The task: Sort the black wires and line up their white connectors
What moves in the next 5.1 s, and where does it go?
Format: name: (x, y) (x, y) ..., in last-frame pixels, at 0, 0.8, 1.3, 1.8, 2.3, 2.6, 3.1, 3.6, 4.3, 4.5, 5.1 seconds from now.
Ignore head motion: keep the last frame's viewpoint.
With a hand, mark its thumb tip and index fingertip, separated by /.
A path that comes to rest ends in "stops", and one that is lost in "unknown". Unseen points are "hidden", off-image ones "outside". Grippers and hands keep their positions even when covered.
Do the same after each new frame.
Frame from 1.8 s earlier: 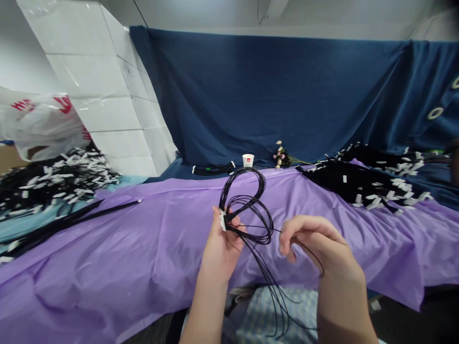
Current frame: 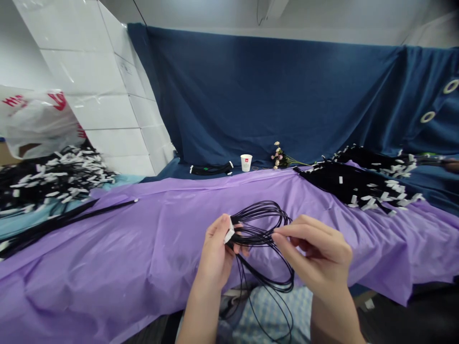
black wire bundle with white connectors: (260, 239) (263, 244) (262, 246) (261, 245) (246, 220) (249, 222) (254, 225) (252, 223) (253, 225) (253, 227) (250, 231)
left hand: (229, 212)/(241, 228) (237, 216)/(247, 231) (242, 217)/(246, 241) (240, 216)/(246, 237) (213, 203)/(226, 210) (220, 205)/(230, 211) (229, 210)/(236, 213) (228, 209)/(235, 212) (227, 205)/(235, 213) (225, 206)/(234, 215) (225, 209)/(233, 217)
right hand: (276, 236)/(275, 238) (271, 234)/(269, 238) (267, 236)/(260, 237) (264, 233)/(259, 232) (260, 226)/(265, 237) (242, 238)/(244, 241) (244, 239)/(242, 243) (244, 229)/(242, 233) (261, 226)/(262, 229) (268, 235)/(263, 232) (284, 224)/(278, 217)

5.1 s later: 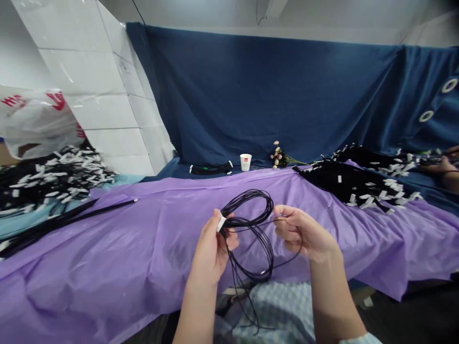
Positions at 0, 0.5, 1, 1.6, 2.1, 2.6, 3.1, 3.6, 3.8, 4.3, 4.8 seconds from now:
black wire bundle with white connectors: (250, 229) (251, 231) (258, 237) (258, 239) (258, 240) (257, 238) (256, 237) (254, 238) (253, 236) (250, 227) (250, 223)
left hand: (224, 208)/(233, 216) (226, 208)/(235, 218) (231, 211)/(241, 222) (234, 215)/(232, 239) (234, 215)/(231, 241) (234, 216)/(234, 239) (234, 214)/(234, 235) (237, 214)/(236, 236) (237, 216)/(239, 234) (226, 206)/(230, 222) (221, 206)/(231, 208)
right hand: (283, 222)/(277, 216) (311, 205)/(296, 202) (330, 223)/(320, 220) (271, 231)/(274, 239) (271, 229)/(272, 237) (272, 224)/(275, 241) (262, 225)/(262, 233) (254, 227)/(250, 231) (256, 225)/(252, 229) (279, 215)/(275, 218) (240, 239)/(229, 235)

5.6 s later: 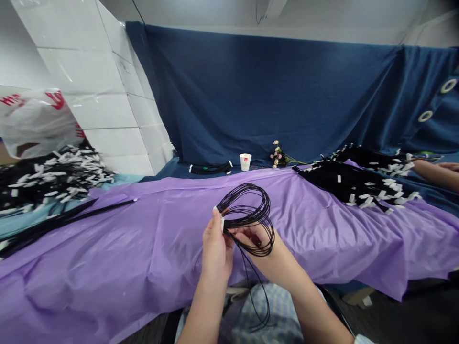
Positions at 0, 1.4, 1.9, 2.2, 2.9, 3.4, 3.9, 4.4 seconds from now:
black wire bundle with white connectors: (247, 221) (244, 219) (243, 216) (244, 218) (250, 225) (252, 233) (253, 244) (256, 247)
left hand: (218, 207)/(228, 209) (215, 206)/(221, 210) (213, 206)/(222, 211) (216, 207)/(224, 212) (221, 210)/(227, 216) (219, 213)/(229, 218) (223, 218)/(229, 233) (227, 219)/(233, 236)
right hand: (238, 235)/(230, 229) (276, 247)/(274, 252) (288, 244)/(278, 242) (292, 217)/(280, 227) (300, 216)/(294, 204) (269, 219)/(264, 220) (268, 231)/(265, 240) (271, 231)/(267, 238)

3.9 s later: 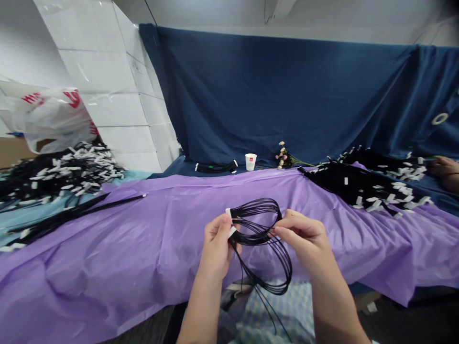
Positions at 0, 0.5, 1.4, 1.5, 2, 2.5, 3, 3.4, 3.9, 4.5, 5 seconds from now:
black wire bundle with white connectors: (260, 240) (262, 242) (264, 241) (264, 240) (265, 242) (267, 244) (269, 246) (268, 244) (246, 221) (256, 228) (257, 231)
left hand: (232, 214)/(237, 229) (236, 215)/(240, 232) (239, 210)/(247, 219) (240, 211)/(246, 220) (240, 211)/(243, 224) (245, 212)/(248, 227) (247, 214)/(249, 230) (245, 213)/(247, 229) (219, 204)/(225, 209) (231, 209)/(234, 223) (233, 210)/(236, 223)
right hand: (274, 228)/(272, 236) (277, 228)/(273, 234) (274, 220)/(270, 223) (275, 220)/(269, 222) (275, 220)/(269, 220) (268, 224)/(261, 220) (266, 224)/(259, 226) (267, 225)/(259, 222) (253, 230)/(258, 238) (239, 244)/(243, 251) (243, 244)/(242, 250)

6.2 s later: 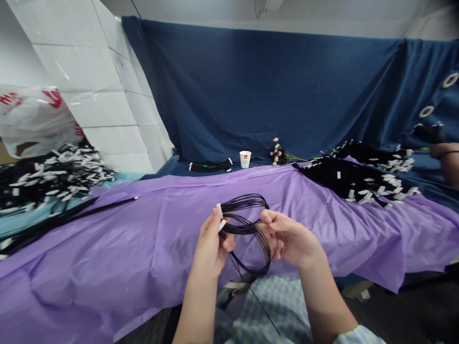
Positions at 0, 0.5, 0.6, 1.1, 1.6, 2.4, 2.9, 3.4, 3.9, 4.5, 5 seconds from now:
black wire bundle with white connectors: (247, 228) (246, 228) (247, 229) (253, 235) (255, 240) (255, 239) (256, 242) (258, 242) (241, 216) (232, 213) (236, 217)
left hand: (221, 207)/(228, 219) (218, 206)/(226, 216) (220, 207)/(227, 218) (225, 210)/(233, 228) (231, 215)/(236, 232) (233, 216)/(239, 233) (236, 218)/(242, 234) (239, 217)/(245, 232) (208, 205)/(217, 210) (197, 207)/(208, 208) (204, 205)/(214, 212)
right hand: (270, 228)/(270, 224) (319, 202)/(302, 193) (317, 202)/(306, 192) (314, 219)/(305, 218) (262, 227)/(260, 233) (259, 224)/(259, 233) (256, 226)/(254, 231) (256, 227)/(253, 232) (272, 213)/(270, 220) (258, 226)/(258, 236) (299, 219)/(289, 220)

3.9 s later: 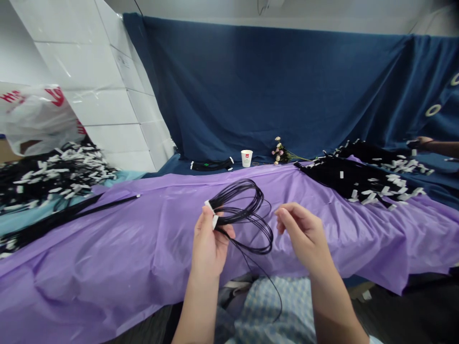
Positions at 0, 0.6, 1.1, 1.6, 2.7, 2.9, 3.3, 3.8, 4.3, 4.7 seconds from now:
black wire bundle with white connectors: (242, 216) (234, 212) (238, 217) (254, 232) (258, 243) (259, 244) (263, 246) (240, 216) (246, 224) (246, 225)
left hand: (209, 204)/(219, 210) (199, 206)/(209, 207) (205, 204)/(215, 211) (226, 210)/(230, 220) (233, 217)/(237, 227) (235, 217)/(239, 229) (240, 219)/(244, 231) (209, 206)/(215, 211) (222, 212)/(225, 222) (223, 214)/(227, 224)
right hand: (274, 213)/(272, 220) (260, 227)/(260, 236) (302, 220)/(292, 221) (285, 231)/(279, 225) (269, 232)/(263, 233) (264, 234)/(258, 232) (263, 230)/(257, 230) (254, 236)/(258, 233) (235, 268)/(247, 262) (237, 251)/(246, 256)

